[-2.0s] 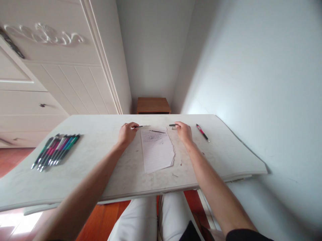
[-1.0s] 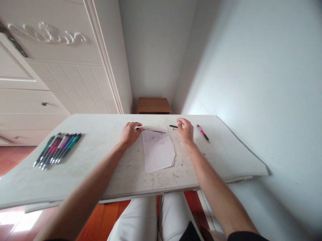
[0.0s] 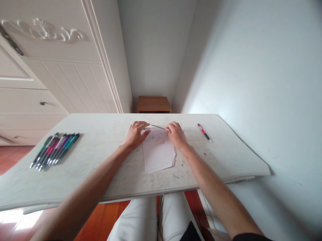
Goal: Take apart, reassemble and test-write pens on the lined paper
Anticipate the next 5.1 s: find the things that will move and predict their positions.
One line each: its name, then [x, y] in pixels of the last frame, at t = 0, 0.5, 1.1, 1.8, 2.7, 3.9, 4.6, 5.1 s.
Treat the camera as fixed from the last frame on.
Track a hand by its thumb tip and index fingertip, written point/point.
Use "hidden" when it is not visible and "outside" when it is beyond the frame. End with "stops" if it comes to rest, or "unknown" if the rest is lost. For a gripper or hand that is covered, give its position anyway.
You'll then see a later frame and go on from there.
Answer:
white pen barrel with black clicker: [140, 128] [140, 128] [140, 128] [140, 128] [140, 128] [133, 121] [135, 124] [139, 126]
thin ink refill: [158, 127] [157, 128] [156, 127] [154, 129] [154, 129] [150, 130] stops
left hand: [149, 130]/[150, 125] [149, 128]/[149, 130] [146, 127]/[148, 129] [146, 128]/[146, 130] [141, 126]/[140, 123] [130, 121]/[131, 121] [133, 124]/[133, 121] [137, 127]/[136, 124]
right hand: [167, 129]/[164, 131] [165, 129]/[163, 129] [171, 127]/[168, 128] [173, 126]/[170, 127] [181, 123]/[181, 127] [153, 132]/[151, 130] [152, 131]/[151, 133] [151, 127]/[149, 128]

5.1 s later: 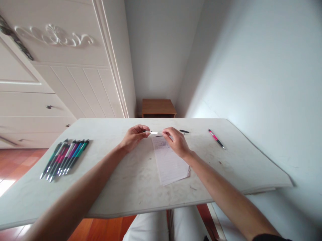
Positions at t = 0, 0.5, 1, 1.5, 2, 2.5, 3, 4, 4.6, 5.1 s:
white pen barrel with black clicker: [151, 133] [154, 134] [156, 136] [152, 131] [148, 131] [147, 133] [145, 133] [144, 134] [145, 135] [147, 137]
left hand: [149, 134]/[147, 130] [152, 134]/[150, 132] [156, 140]/[155, 136] [153, 134]/[152, 132] [151, 134]/[148, 132] [149, 135]/[149, 134] [146, 135]/[148, 135] [147, 136]/[148, 135] [148, 136]/[149, 136] [150, 138]/[151, 138]
right hand: [164, 134]/[161, 135] [163, 135]/[161, 135] [163, 135]/[161, 134] [175, 128]/[171, 126] [175, 131]/[172, 122] [169, 135]/[164, 130] [169, 137]/[164, 133] [169, 136]/[167, 138] [169, 136]/[167, 138] [166, 137]/[162, 137]

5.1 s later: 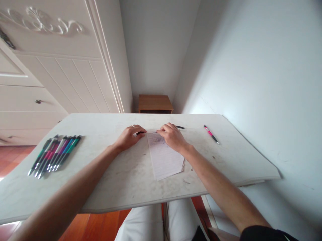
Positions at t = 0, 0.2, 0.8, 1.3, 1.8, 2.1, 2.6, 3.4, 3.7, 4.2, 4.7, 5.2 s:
right hand: [162, 133]/[157, 133] [162, 132]/[155, 128] [161, 132]/[156, 128] [161, 131]/[156, 125] [177, 132]/[177, 133] [179, 134]/[177, 134] [174, 133]/[172, 134] [172, 134]/[170, 136] stops

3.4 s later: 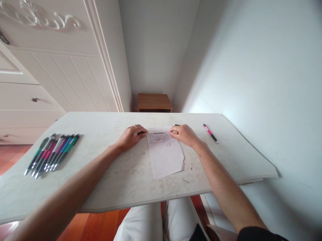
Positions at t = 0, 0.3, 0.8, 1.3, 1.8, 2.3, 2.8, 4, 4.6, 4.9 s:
black pen grip section: [178, 125] [178, 125] [178, 125] [178, 125] [178, 125] [178, 125] [178, 125] [179, 125] [169, 122] [171, 124]
right hand: [172, 133]/[170, 135] [171, 133]/[169, 135] [172, 133]/[170, 135] [171, 134]/[169, 136] [170, 134]/[168, 136] [168, 135]/[166, 137] [166, 135]/[164, 137] [182, 127]/[181, 127] [174, 124]/[172, 123] [174, 124]/[173, 123]

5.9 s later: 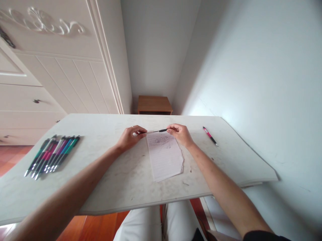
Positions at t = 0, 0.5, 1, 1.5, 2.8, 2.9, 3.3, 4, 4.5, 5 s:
white pen barrel with black clicker: [141, 133] [145, 135] [150, 132] [149, 130] [151, 127] stops
left hand: [146, 134]/[146, 133] [148, 135]/[149, 135] [148, 134]/[152, 134] [141, 123]/[142, 127] [144, 123]/[145, 132] [145, 124]/[145, 134] [149, 132]/[146, 125] [146, 128]/[146, 133] [150, 131]/[147, 127] [149, 132]/[147, 129]

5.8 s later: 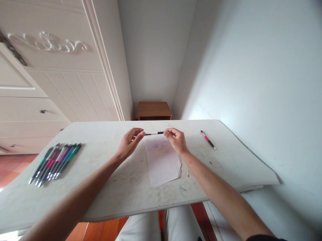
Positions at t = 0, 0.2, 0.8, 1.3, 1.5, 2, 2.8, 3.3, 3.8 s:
right hand: [164, 132]/[163, 134] [164, 133]/[163, 135] [163, 133]/[164, 134] [163, 134]/[163, 136] [163, 134]/[163, 137] [165, 133]/[164, 136] [162, 135]/[162, 136] [180, 125]/[179, 123] [172, 135]/[171, 135]

